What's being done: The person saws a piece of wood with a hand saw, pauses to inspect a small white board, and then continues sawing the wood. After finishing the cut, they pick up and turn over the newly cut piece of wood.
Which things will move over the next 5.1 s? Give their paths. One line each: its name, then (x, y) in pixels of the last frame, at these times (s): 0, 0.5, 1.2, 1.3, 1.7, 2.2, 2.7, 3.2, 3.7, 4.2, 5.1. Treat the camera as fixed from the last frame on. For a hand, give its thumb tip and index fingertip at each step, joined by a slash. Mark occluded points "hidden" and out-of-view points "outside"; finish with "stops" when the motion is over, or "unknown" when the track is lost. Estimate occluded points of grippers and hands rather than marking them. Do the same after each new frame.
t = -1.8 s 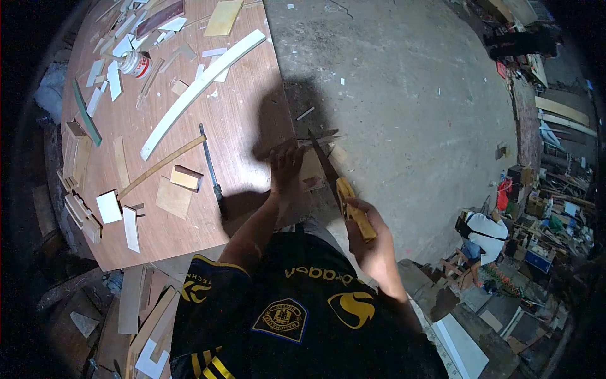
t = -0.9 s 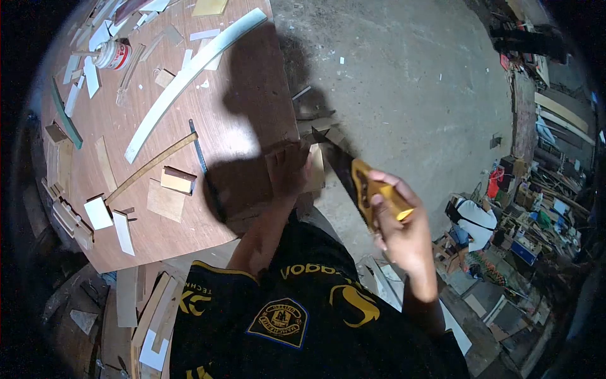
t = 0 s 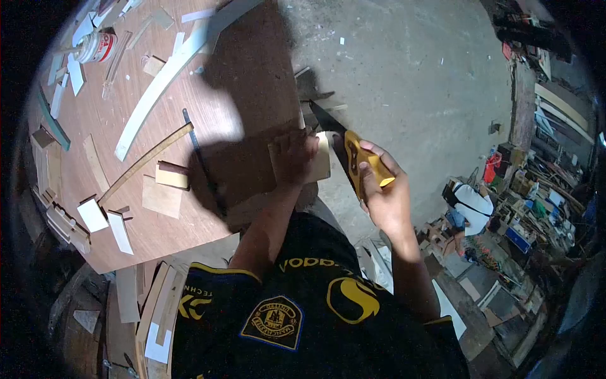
hand saw with yellow handle: (348, 149) (344, 149) (359, 176) (358, 176) (353, 173) (350, 165) (351, 162) (353, 160) (347, 161) (354, 177) (351, 171)
left hand: (315, 145)/(308, 138) (326, 166)/(311, 132) (320, 168)/(309, 132) (321, 164)/(308, 131) (314, 153)/(308, 129) (314, 151)/(310, 128) (314, 153)/(310, 127) (315, 153)/(311, 131) (311, 151)/(302, 134) (304, 142)/(298, 133) (302, 146)/(297, 135)
right hand: (361, 169)/(361, 150) (353, 169)/(353, 149) (372, 210)/(378, 179) (371, 208)/(376, 178) (368, 213)/(373, 179) (363, 211)/(372, 176) (360, 199)/(368, 172) (365, 189)/(371, 161) (351, 190)/(359, 161) (355, 212)/(366, 181) (352, 211)/(359, 176)

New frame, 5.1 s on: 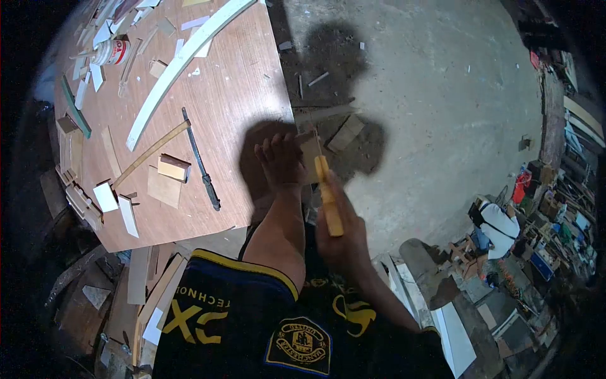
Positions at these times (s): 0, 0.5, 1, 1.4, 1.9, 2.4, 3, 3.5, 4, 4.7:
hand saw with yellow handle: (322, 169) (316, 170) (330, 165) (337, 178) (334, 167) (333, 163) (332, 144) (330, 140) (328, 136) (328, 121)
left hand: (296, 147)/(290, 135) (297, 150)/(290, 136) (298, 149)/(292, 135) (299, 147)/(292, 132) (299, 149)/(293, 135) (300, 148)/(294, 136) (292, 134)/(285, 125) (301, 132)/(296, 122) (305, 135)/(300, 126) (301, 130)/(296, 125)
right hand: (321, 214)/(332, 174) (310, 214)/(324, 174) (331, 213)/(343, 173) (337, 224)/(349, 184) (334, 213)/(352, 172) (337, 209)/(351, 169) (341, 174)/(347, 142) (336, 176)/(347, 144) (338, 170)/(345, 141) (336, 144)/(336, 116)

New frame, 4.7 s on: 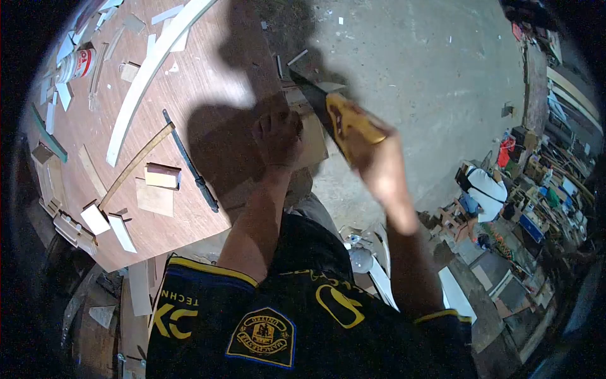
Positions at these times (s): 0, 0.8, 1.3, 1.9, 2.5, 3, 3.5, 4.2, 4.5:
hand saw with yellow handle: (335, 114) (337, 125) (337, 149) (336, 149) (337, 159) (342, 198) (343, 195) (351, 233) (399, 231)
left hand: (297, 120)/(292, 114) (296, 117)/(292, 114) (306, 122)/(300, 114) (308, 144)/(288, 120) (318, 165)/(298, 125) (318, 166)/(302, 126) (314, 166)/(300, 126) stops
right hand: (347, 138)/(343, 108) (343, 155)/(351, 124) (331, 179)/(353, 152) (337, 179)/(346, 155) (338, 185)/(347, 163) (343, 227)/(353, 211) (346, 226)/(353, 208) (354, 265)/(360, 253) (387, 273)/(399, 261)

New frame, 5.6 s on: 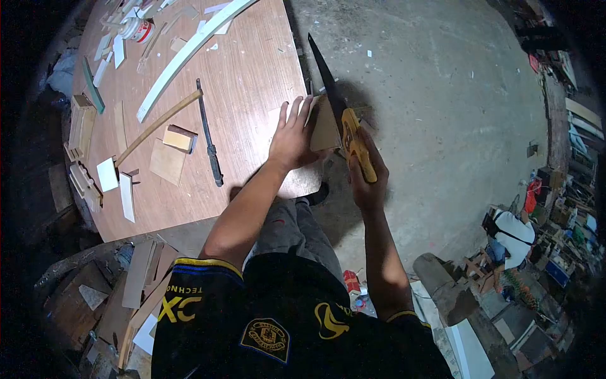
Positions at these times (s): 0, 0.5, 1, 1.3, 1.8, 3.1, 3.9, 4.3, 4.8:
hand saw with yellow handle: (345, 113) (340, 113) (355, 179) (367, 222) (373, 184) (367, 157) (362, 90) (328, 56) (321, 48)
right hand: (355, 157)/(364, 129) (348, 156)/(355, 126) (358, 221)/(368, 193) (367, 272)/(379, 251) (380, 238)/(393, 210) (371, 214)/(383, 172) (386, 126)/(390, 90) (339, 74)/(338, 50) (328, 50)/(333, 45)

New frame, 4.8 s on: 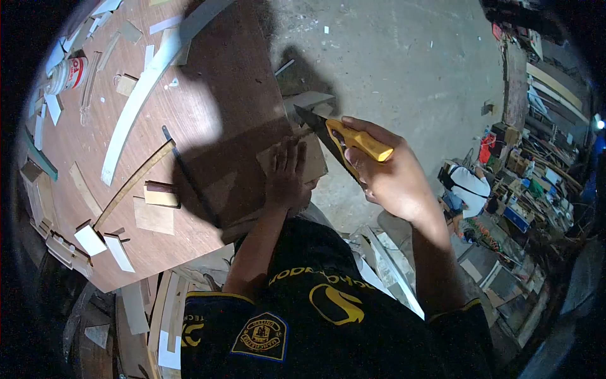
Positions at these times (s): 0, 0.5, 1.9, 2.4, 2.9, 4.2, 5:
hand saw with yellow handle: (337, 137) (344, 140) (343, 152) (332, 136) (343, 139) (353, 194) (389, 205)
right hand: (350, 152)/(345, 127) (358, 151)/(355, 130) (351, 166)/(346, 140) (348, 153)/(343, 133) (356, 136)/(351, 117) (354, 215)/(361, 193) (387, 233)/(400, 215)

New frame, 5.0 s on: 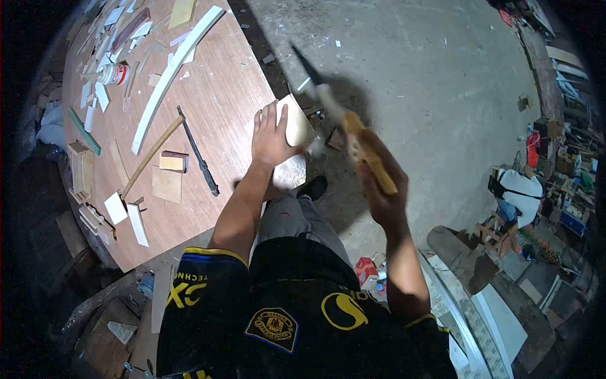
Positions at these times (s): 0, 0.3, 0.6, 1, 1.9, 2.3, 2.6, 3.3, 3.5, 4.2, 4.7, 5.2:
hand saw with yellow handle: (347, 119) (307, 105) (310, 105) (310, 108) (295, 96) (289, 81) (289, 79) (276, 74) (279, 75) (286, 80) (287, 81) (290, 83)
left hand: (302, 144)/(285, 105) (304, 146)/(285, 104) (304, 145)/(283, 102) (306, 145)/(284, 102) (303, 140)/(288, 107) (304, 145)/(287, 103) (305, 145)/(290, 104) (289, 107)/(279, 102) (289, 110)/(282, 105) (288, 110)/(282, 106) (288, 112)/(282, 110) (292, 117)/(288, 108)
right hand: (363, 165)/(369, 134) (320, 137)/(321, 110) (322, 137)/(323, 110) (324, 140)/(324, 111) (313, 126)/(311, 93) (300, 103)/(305, 79) (300, 90)/(307, 73) (282, 85)/(292, 67) (290, 87)/(295, 65) (299, 94)/(299, 73) (300, 104)/(301, 80) (304, 100)/(305, 79)

